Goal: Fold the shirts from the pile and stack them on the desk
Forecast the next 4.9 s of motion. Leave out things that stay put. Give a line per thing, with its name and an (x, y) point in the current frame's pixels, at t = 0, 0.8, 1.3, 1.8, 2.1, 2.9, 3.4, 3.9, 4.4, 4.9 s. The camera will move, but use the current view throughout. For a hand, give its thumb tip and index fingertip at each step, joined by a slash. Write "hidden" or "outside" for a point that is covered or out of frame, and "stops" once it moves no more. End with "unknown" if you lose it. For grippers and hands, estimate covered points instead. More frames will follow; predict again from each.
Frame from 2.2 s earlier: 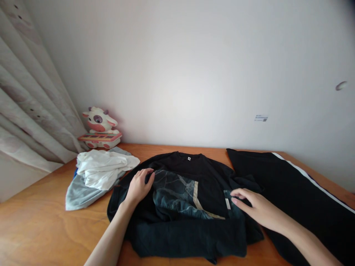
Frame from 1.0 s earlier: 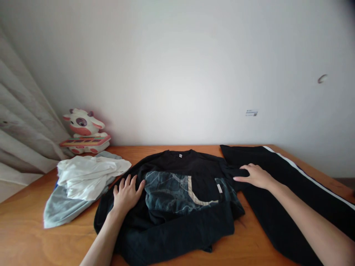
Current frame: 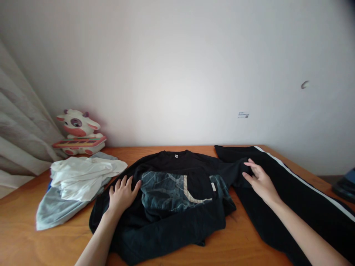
left hand: (138, 183)/(131, 177) (164, 170)/(163, 164) (220, 171)/(219, 166) (222, 174)/(218, 166) (229, 176)/(221, 163) (234, 183)/(223, 164) (227, 178)/(219, 172) (138, 180)/(135, 180) (125, 189)/(123, 194) (136, 191)/(131, 193)
right hand: (243, 172)/(244, 166) (253, 181)/(255, 188) (250, 180)/(252, 185) (247, 159)/(244, 164) (242, 172)/(249, 181) (250, 175)/(252, 175) (246, 180)/(242, 176) (217, 182)/(216, 183) (206, 220)/(213, 221) (216, 235)/(217, 229)

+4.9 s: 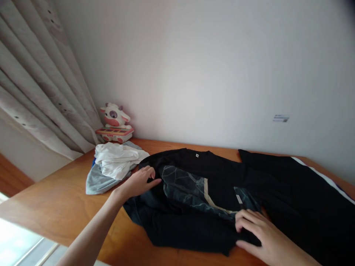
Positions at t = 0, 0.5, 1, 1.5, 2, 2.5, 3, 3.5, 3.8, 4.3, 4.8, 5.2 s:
black T-shirt with chest print: (193, 199) (195, 184) (196, 183) (200, 208) (199, 207) (197, 204) (195, 200) stops
left hand: (160, 179)/(154, 180) (169, 186)/(169, 189) (158, 190)/(159, 181) (146, 226)/(145, 221) (166, 200)/(165, 191) (143, 170)/(139, 171) (138, 154)/(137, 153) (150, 150)/(144, 154) (150, 144)/(145, 144) (171, 155)/(167, 153) (159, 186)/(158, 171) (164, 187)/(158, 168)
right hand: (238, 240)/(238, 235) (241, 181)/(243, 183) (228, 199)/(225, 198) (264, 217)/(260, 221) (248, 224)/(252, 225) (219, 191)/(225, 195) (201, 183)/(199, 178) (201, 183)/(199, 179) (201, 184)/(199, 179) (201, 184)/(200, 179) (186, 178)/(192, 182) (190, 153)/(187, 160)

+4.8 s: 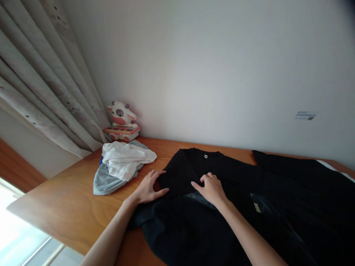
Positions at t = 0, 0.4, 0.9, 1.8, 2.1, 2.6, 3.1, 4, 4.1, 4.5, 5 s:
black T-shirt with chest print: (208, 208) (208, 207) (207, 208) (207, 207) (206, 202) (206, 201) (206, 203) (204, 203) (204, 203) (205, 201) (208, 200)
left hand: (166, 189)/(165, 172) (172, 190)/(165, 169) (167, 178)/(166, 168) (183, 168)/(184, 173) (187, 157)/(193, 155) (181, 150)/(183, 147) (169, 184)/(176, 175) (166, 183)/(170, 185) (167, 183)/(170, 184) (187, 157)/(189, 153) (191, 157)/(189, 151)
right hand: (195, 181)/(201, 186) (199, 154)/(196, 161) (198, 149)/(199, 153) (202, 182)/(208, 189) (202, 184)/(206, 191) (203, 184)/(200, 187) (210, 183)/(209, 180) (208, 166)/(212, 166) (208, 168)/(214, 165) (198, 181)/(195, 177) (195, 185)/(197, 195)

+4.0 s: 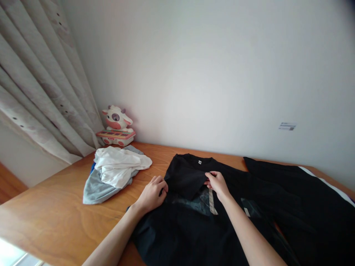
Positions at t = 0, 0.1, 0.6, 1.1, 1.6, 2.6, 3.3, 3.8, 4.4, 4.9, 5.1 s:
black T-shirt with chest print: (200, 211) (200, 210) (201, 208) (204, 207) (207, 209) (207, 210) (204, 211) (207, 211) (207, 209) (206, 218) (207, 221)
left hand: (163, 190)/(166, 192) (164, 190)/(167, 190) (184, 163)/(185, 160) (187, 163)/(186, 157) (196, 172)/(192, 164) (197, 174)/(196, 168) (200, 174)/(200, 170) (213, 172)/(213, 167) (249, 181)/(241, 172) (232, 197)/(231, 186) (209, 200)/(209, 191)
right hand: (204, 172)/(207, 172) (204, 175)/(209, 172) (195, 187)/(191, 183) (191, 191)/(193, 202) (200, 187)/(200, 187) unknown

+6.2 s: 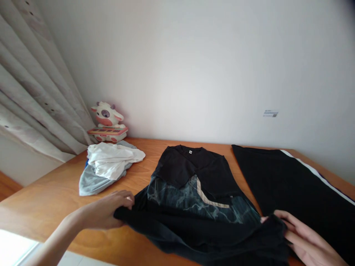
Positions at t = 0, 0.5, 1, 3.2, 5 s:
black T-shirt with chest print: (194, 203) (189, 202) (197, 171) (186, 203) (198, 204)

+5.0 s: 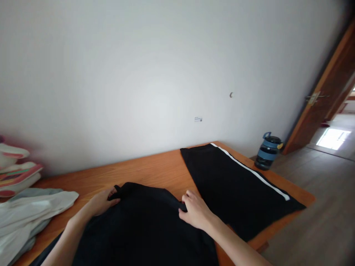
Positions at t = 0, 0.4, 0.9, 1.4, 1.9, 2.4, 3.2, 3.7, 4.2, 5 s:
black T-shirt with chest print: (147, 229) (219, 179) (241, 177) (234, 178) (204, 173) (133, 172) stops
white shirt: (28, 218) (28, 218) (28, 218) (28, 218) (28, 218) (28, 218) (28, 218) outside (61, 218) (142, 194)
left hand: (122, 195)/(119, 194) (150, 163)/(146, 161) (231, 170)/(228, 161) (229, 230)/(233, 218) (121, 211)/(125, 201) (125, 214)/(129, 206) (51, 217)/(45, 214) outside unknown
right hand: (181, 208)/(181, 205) (201, 207)/(202, 211) (259, 178)/(263, 177) (224, 175)/(223, 168) (194, 185)/(196, 178) (156, 189)/(156, 185) (156, 192)/(160, 188) (159, 187)/(163, 183) (158, 186)/(162, 181) unknown

